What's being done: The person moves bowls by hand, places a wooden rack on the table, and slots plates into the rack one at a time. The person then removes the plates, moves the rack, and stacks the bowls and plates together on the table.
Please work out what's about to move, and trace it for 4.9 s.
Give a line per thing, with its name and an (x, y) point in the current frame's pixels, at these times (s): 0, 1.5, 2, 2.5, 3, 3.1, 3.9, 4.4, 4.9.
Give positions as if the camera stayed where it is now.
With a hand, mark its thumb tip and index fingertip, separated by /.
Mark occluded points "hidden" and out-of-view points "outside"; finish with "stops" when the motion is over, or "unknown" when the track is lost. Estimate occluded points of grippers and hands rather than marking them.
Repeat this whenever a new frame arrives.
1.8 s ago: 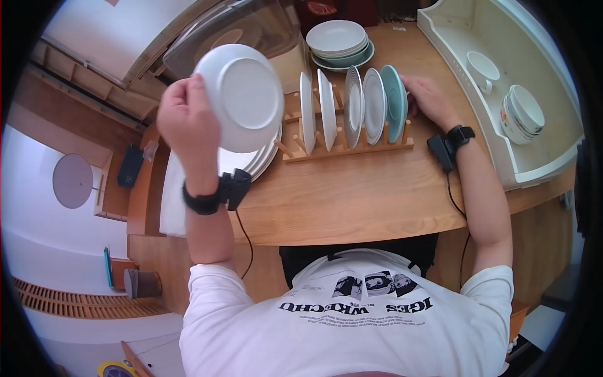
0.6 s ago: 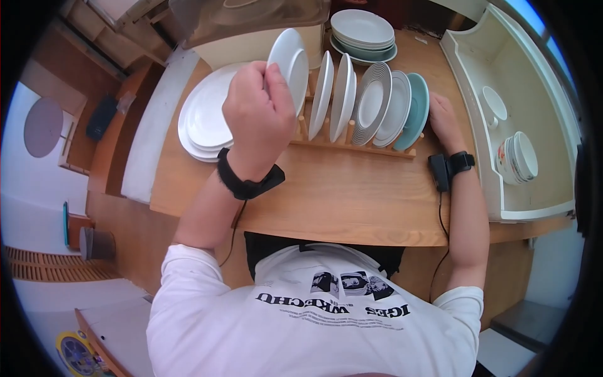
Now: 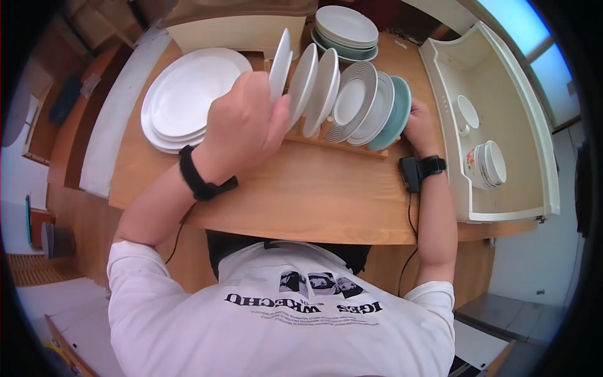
medium white plate: (280, 68) (280, 73) (286, 81) stops
left hand: (283, 100)/(266, 94) (264, 113)/(268, 112) (274, 112)/(272, 120) (274, 112)/(270, 119) (273, 111)/(271, 117) (274, 111)/(271, 118) (275, 113)/(276, 118) (274, 113)/(274, 117) (272, 110)/(271, 115)
right hand: (392, 104)/(387, 103) (401, 91)/(398, 80) (403, 94)/(397, 87) (398, 96)/(397, 87) (400, 96)/(397, 87) (401, 96)/(396, 85) (410, 110)/(404, 105) (401, 147)/(404, 147) (411, 112)/(396, 93)

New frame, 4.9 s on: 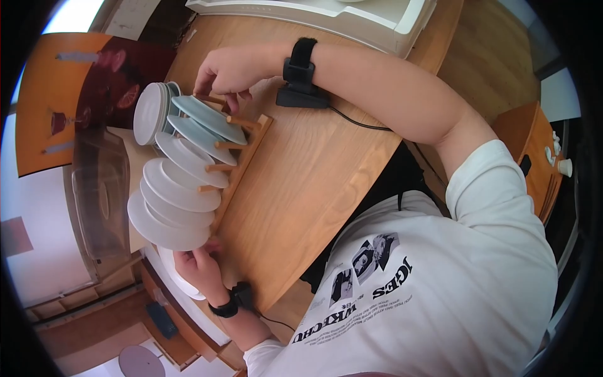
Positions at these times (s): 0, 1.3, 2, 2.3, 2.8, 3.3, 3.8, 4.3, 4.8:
medium white plate: (166, 224) (151, 248) (157, 248) (157, 248) (153, 245) (152, 244) (150, 252) stops
left hand: (190, 235)/(195, 234) (189, 242)/(185, 238) (194, 240)/(193, 243) (193, 240)/(192, 242) (191, 239)/(194, 242) (191, 240)/(194, 240) (180, 248)/(182, 244) (80, 300)/(78, 283) (90, 277)/(94, 262)
right hand: (222, 83)/(204, 93) (195, 110)/(184, 106) (200, 99)/(189, 94) (206, 98)/(193, 95) (202, 101)/(195, 98) (144, 153)/(146, 129) (94, 253)/(82, 218) (89, 250)/(95, 229) (142, 236)/(150, 225)

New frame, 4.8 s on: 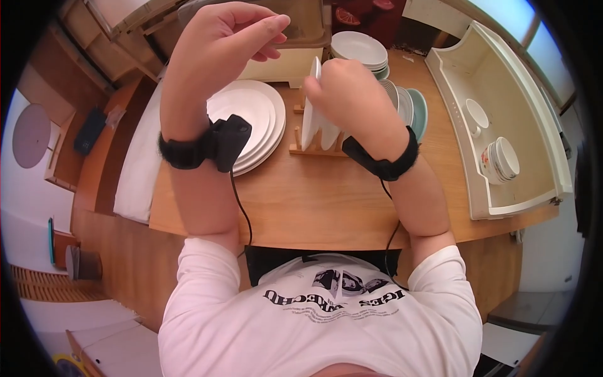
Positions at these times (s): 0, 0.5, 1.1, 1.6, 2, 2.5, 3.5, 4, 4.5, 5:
medium white plate: (311, 106) (311, 104) (337, 60) (332, 29) (316, 36) (241, 79) (227, 122) (227, 123) (228, 123) (246, 115)
small white plate: (329, 135) (329, 135) (329, 135) (329, 135) (329, 135) (329, 135) (329, 135) (329, 135) (329, 135) (332, 117)
left hand: (282, 18)/(285, 24) (286, 28)/(279, 32) (278, 25)/(273, 34) (278, 25)/(278, 33) (266, 20)/(268, 30) (197, 71)/(198, 81) (198, 129)/(192, 146) (198, 131)/(191, 150) (198, 130)/(190, 154) (280, 20)/(252, 42)
right hand: (319, 88)/(332, 96) (330, 84)/(334, 86) (378, 29)/(381, 40) (392, 17)/(388, 33) (372, 29)/(380, 47) (427, 31)/(427, 52) (483, 51)/(476, 75) (485, 60)/(478, 80) (459, 76)/(453, 73) (345, 99)/(351, 99)

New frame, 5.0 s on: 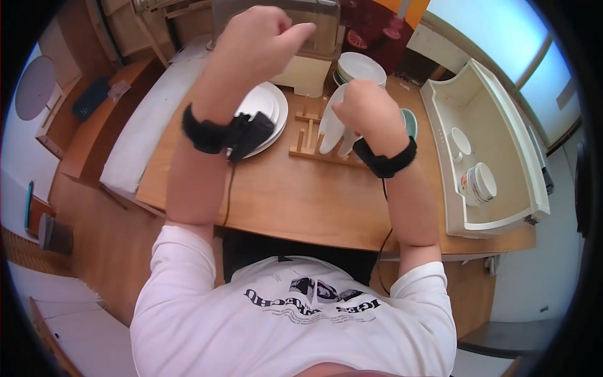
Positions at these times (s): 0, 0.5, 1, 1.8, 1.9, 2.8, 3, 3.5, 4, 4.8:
small white plate: (333, 119) (346, 105) (368, 61) (342, 62) (345, 66) (356, 49) (357, 51) (361, 53) (353, 70) (336, 76)
left hand: (314, 28)/(285, 40) (320, 46)/(299, 55) (338, 51)/(337, 57) (314, 46)/(313, 48) (316, 47)/(319, 43) (303, 20)/(323, 6) (312, 20)/(331, 3) (331, 49)/(325, 47) (326, 33)/(331, 42) (324, 41)/(327, 49)
right hand: (347, 105)/(351, 107) (364, 79)/(373, 89) (406, 52)/(399, 66) (372, 85)/(374, 93) (369, 90)/(370, 93) (401, 68)/(396, 39) (401, 67)/(400, 44) (383, 80)/(390, 99) (385, 68)/(386, 91) (348, 102)/(347, 71)

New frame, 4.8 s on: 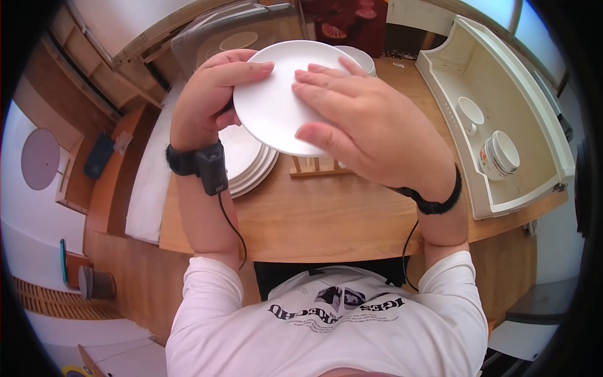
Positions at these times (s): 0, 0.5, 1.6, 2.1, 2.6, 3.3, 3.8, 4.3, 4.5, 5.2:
small white plate: (296, 98) (292, 99) (272, 90) (267, 88) (266, 88) (270, 78) (241, 139) (243, 148) (243, 149) (234, 147)
left hand: (270, 62)/(281, 67) (270, 62)/(281, 67) (238, 54)/(252, 57) (240, 54)/(252, 56) (241, 54)/(252, 58) (222, 56)/(229, 61) (196, 133)/(200, 138) (204, 147)/(205, 148) (207, 148)/(204, 148) (213, 141)/(200, 134)
right hand: (311, 130)/(304, 90) (318, 139)/(315, 87) (343, 167)/(299, 127) (357, 114)/(326, 87) (337, 124)/(320, 113) (344, 116)/(360, 115) (376, 121)/(378, 115) (387, 119)/(383, 113) (386, 119)/(385, 113) (388, 112)/(390, 107)

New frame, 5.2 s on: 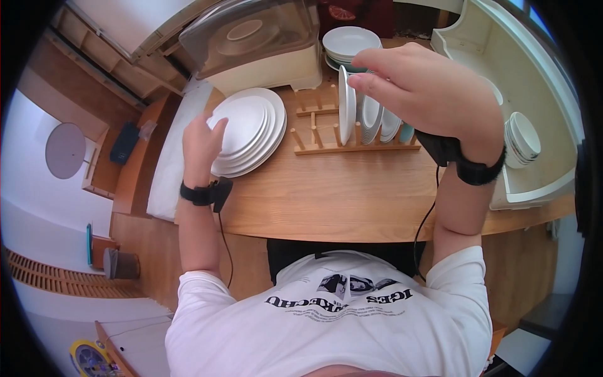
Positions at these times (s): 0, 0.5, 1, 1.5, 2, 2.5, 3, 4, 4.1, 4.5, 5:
small deep white plate: (347, 107) (343, 112) (309, 52) (276, 60) (269, 72) (266, 76) (265, 74) (273, 60) (272, 60) (274, 62) (258, 29)
left hand: (221, 122)/(210, 117) (304, 58)/(298, 63) (274, 40)/(282, 61) (241, 35)/(255, 43) (234, 43)/(247, 50) (238, 44)/(244, 57) (232, 42)/(246, 53) (230, 46)/(229, 21) (229, 44)/(226, 20) (233, 46)/(232, 21) (222, 42)/(223, 48)
right hand: (365, 77)/(374, 74) (345, 87)/(348, 87) (332, 22)/(335, 30) (312, 31)/(314, 11) (294, 93)/(298, 93) (296, 90)/(299, 89) (311, 60)/(333, 62) (345, 42)/(353, 41) (349, 42)/(354, 43) (349, 45)/(354, 45) (312, 40)/(363, 58)

